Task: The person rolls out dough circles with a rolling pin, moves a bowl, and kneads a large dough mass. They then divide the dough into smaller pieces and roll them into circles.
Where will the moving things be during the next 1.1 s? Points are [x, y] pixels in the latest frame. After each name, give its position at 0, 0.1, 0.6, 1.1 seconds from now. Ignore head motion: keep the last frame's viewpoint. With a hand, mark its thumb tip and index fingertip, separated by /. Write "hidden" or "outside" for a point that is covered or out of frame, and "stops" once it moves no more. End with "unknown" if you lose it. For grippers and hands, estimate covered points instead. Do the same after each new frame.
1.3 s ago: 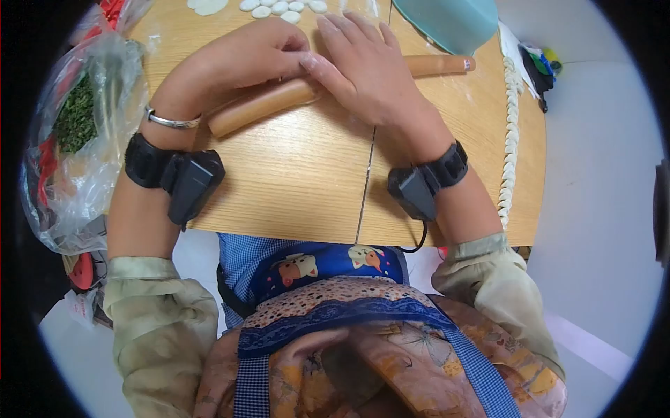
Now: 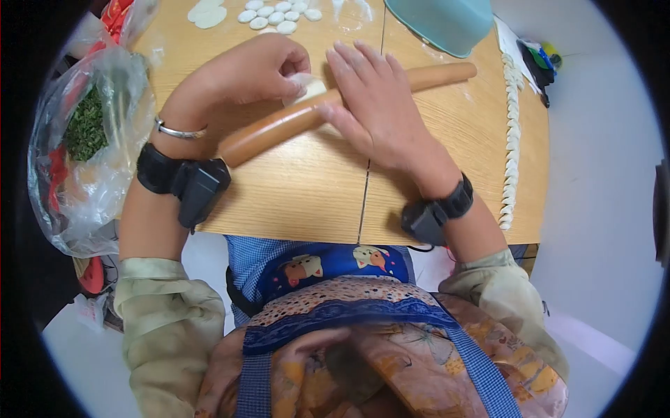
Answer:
wooden rolling pin: [350, 98] [357, 109] [374, 113] [354, 82]
left hand: [297, 88]/[298, 82] [295, 88]/[295, 80] [306, 93]/[312, 87] [307, 49]/[298, 77]
right hand: [318, 110]/[337, 53] [332, 140]/[348, 75] [344, 155]/[361, 90] [305, 81]/[326, 40]

